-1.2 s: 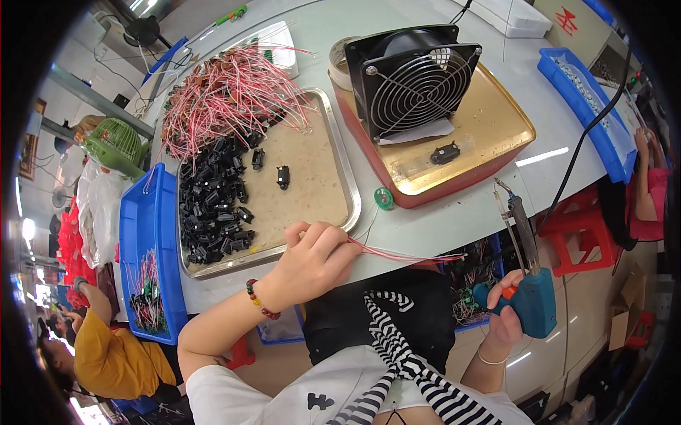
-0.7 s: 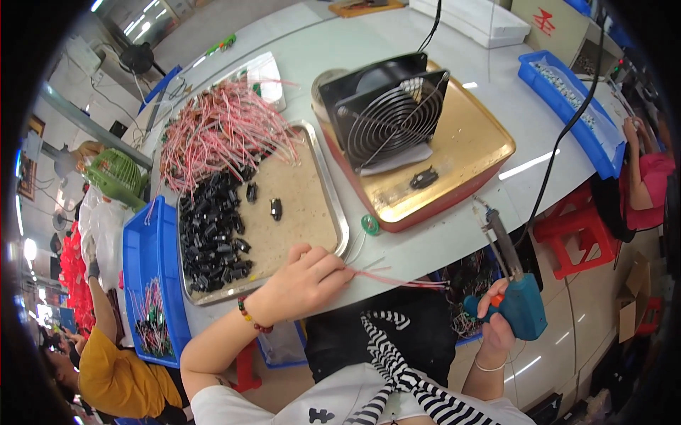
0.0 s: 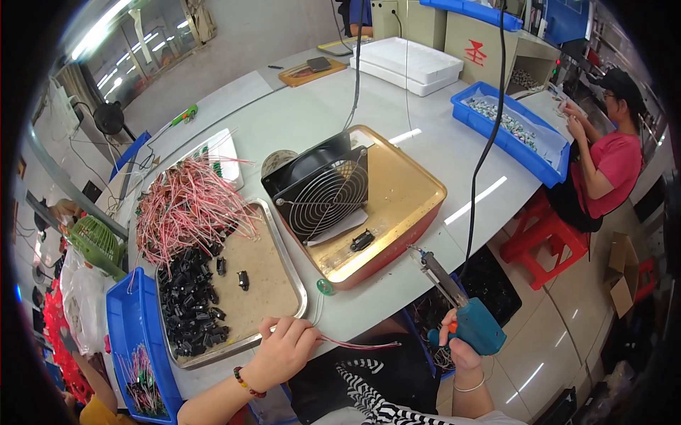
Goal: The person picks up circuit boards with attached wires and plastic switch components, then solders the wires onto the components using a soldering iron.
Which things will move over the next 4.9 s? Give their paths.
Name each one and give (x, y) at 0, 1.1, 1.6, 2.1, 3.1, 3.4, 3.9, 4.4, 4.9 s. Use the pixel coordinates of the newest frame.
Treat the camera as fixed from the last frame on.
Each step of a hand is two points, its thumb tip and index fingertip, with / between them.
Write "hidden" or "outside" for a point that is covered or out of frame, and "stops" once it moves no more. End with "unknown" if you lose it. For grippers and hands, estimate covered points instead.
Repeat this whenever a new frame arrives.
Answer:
teal soldering gun: (468, 310) (488, 309) (487, 309) (488, 308) (487, 308) (484, 308) (483, 308) (486, 306) (489, 301)
green circuit board with red and white wires: (322, 338) (355, 323) (372, 311) (361, 316) (244, 355) (250, 341) (304, 346) (309, 321) (329, 268)
left hand: (314, 342)/(315, 336) (352, 337)/(348, 328) (370, 325)/(358, 313) (356, 325)/(348, 324) (226, 348)/(235, 352) (247, 328)/(252, 340) (301, 337)/(310, 351) (323, 327)/(320, 335) (346, 278)/(346, 284)
right hand: (451, 343)/(453, 314) (466, 341)/(471, 310) (466, 341)/(469, 310) (466, 341)/(470, 311) (465, 342)/(469, 310) (463, 339)/(467, 309) (463, 339)/(466, 310) (465, 338)/(469, 307) (467, 334)/(470, 304)

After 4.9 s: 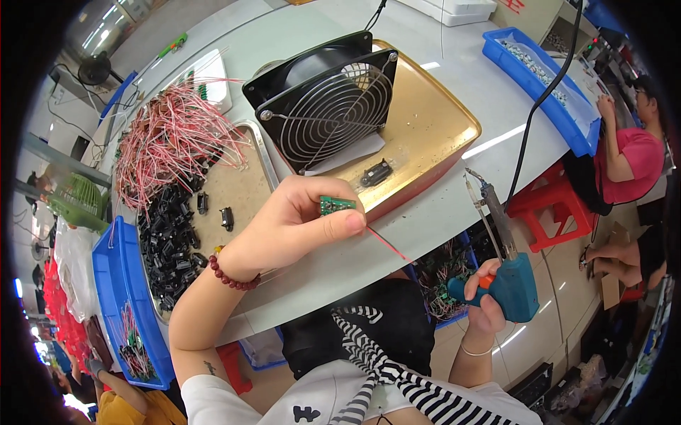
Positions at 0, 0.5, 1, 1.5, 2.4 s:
teal soldering gun: (513, 266) (510, 258) (508, 257) (506, 256) (476, 258)
green circuit board with red and white wires: (337, 206) (339, 189) (338, 189) hidden hidden
left hand: (362, 223)/(359, 228) (375, 192)/(375, 188) (362, 193)/(366, 181) (360, 185)/(359, 176) (361, 170)/(358, 165)
right hand: (484, 299)/(492, 264) (481, 292)/(488, 257) (479, 293)/(485, 256) (478, 293)/(485, 254) (452, 288)/(457, 266)

